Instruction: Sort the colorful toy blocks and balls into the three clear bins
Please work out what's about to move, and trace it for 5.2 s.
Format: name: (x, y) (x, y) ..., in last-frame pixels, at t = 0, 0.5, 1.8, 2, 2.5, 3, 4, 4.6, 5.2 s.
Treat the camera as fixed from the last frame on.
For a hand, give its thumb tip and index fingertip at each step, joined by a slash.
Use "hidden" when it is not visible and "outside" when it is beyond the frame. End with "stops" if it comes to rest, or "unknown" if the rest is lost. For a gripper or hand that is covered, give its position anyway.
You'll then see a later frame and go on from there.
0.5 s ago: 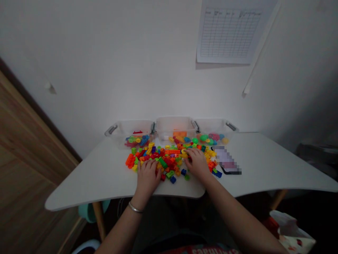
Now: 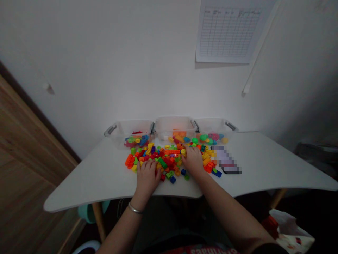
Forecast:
yellow round toy piece: (183, 151) (183, 154) (139, 137) (133, 128) hidden hidden hidden hidden hidden
left hand: (159, 168)/(158, 163) (159, 168)/(159, 161) (141, 137)/(140, 138) (134, 130)/(132, 130) (139, 131)/(139, 132) (145, 138)/(145, 133) (158, 149)/(161, 149) (143, 134)/(142, 129) (145, 140)/(143, 132)
right hand: (183, 154)/(183, 145) (183, 157)/(183, 152) (179, 168)/(175, 162) (179, 167)/(176, 162) (180, 167)/(177, 163) stops

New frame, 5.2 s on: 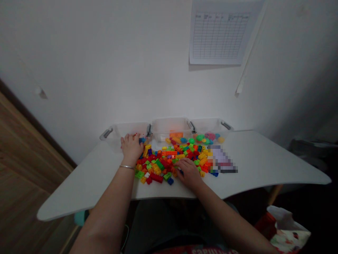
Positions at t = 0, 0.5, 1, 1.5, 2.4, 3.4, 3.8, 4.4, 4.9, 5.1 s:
left hand: (142, 143)/(139, 135) (160, 147)/(164, 144) (161, 152)/(166, 147) (162, 150)/(165, 149) (153, 141)/(151, 138) (139, 135)/(137, 132) (138, 138)/(138, 131) (161, 169)/(163, 161) (158, 166)/(160, 161) (156, 166)/(162, 161)

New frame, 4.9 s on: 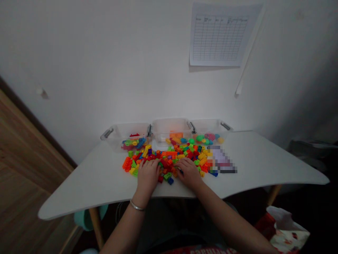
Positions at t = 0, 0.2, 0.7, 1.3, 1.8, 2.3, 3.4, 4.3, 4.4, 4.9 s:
long green block: hidden hidden (156, 162) (155, 161) (155, 144) (158, 130) (162, 140) stops
left hand: (158, 166)/(161, 161) (156, 166)/(162, 161) (157, 162)/(156, 159) (151, 161)/(151, 159) (149, 150)/(150, 145) (154, 130)/(159, 129) (160, 155)/(161, 148) (159, 168)/(158, 160) (159, 168)/(159, 160) (158, 168)/(157, 163)
right hand: (178, 169)/(174, 168) (178, 169)/(174, 168) (178, 169)/(174, 168) (178, 169)/(174, 168) (178, 169)/(174, 168) (178, 169)/(174, 168) (177, 169)/(173, 168) (176, 165)/(168, 162) (175, 165)/(167, 162) (171, 163)/(167, 162)

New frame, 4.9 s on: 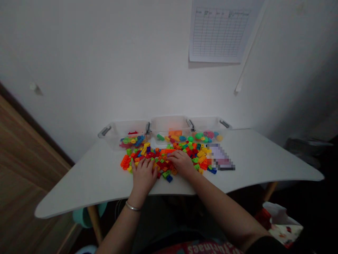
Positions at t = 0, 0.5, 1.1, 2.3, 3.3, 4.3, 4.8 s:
long orange block: (168, 152) (168, 152) (168, 152) (168, 152) (171, 149) (174, 129) (175, 132)
right hand: (170, 161)/(166, 160) (183, 134)/(179, 129) (180, 134)/(178, 129) (175, 154)/(172, 147) (177, 152)/(175, 152) (181, 128)/(179, 129) (182, 139)/(180, 133)

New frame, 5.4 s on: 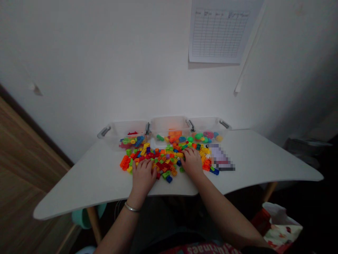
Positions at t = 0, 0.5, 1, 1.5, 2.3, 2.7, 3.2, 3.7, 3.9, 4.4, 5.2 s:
long yellow block: hidden hidden (189, 132) (182, 128) hidden hidden hidden hidden hidden hidden hidden
left hand: (155, 167)/(154, 162) (155, 167)/(155, 162) (155, 167)/(155, 162) (155, 168)/(154, 162) (155, 167)/(154, 162) (155, 168)/(155, 162) (155, 167)/(155, 162) (155, 167)/(155, 162) (154, 166)/(155, 161) (169, 165)/(170, 161) (132, 133)/(130, 129)
right hand: (182, 157)/(181, 152) (183, 156)/(180, 152) (191, 136)/(191, 132) (186, 129)/(183, 125) (185, 134)/(183, 127) (175, 162)/(173, 157) (176, 163)/(173, 160) (176, 161)/(174, 161) (178, 164)/(176, 162) (176, 166)/(173, 165) (177, 166)/(174, 167)

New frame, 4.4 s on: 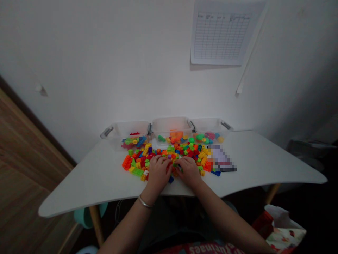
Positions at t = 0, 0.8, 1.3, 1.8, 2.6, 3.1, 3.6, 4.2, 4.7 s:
small light green toy piece: hidden hidden hidden hidden hidden hidden hidden (164, 152) (139, 131)
left hand: (171, 165)/(171, 161) (135, 133)/(132, 130) (137, 134)/(138, 138) (140, 134)/(136, 128) (162, 158)/(166, 156) (164, 158)/(165, 157) (162, 157)/(164, 157) (162, 155)/(166, 150) (139, 132)/(139, 128)

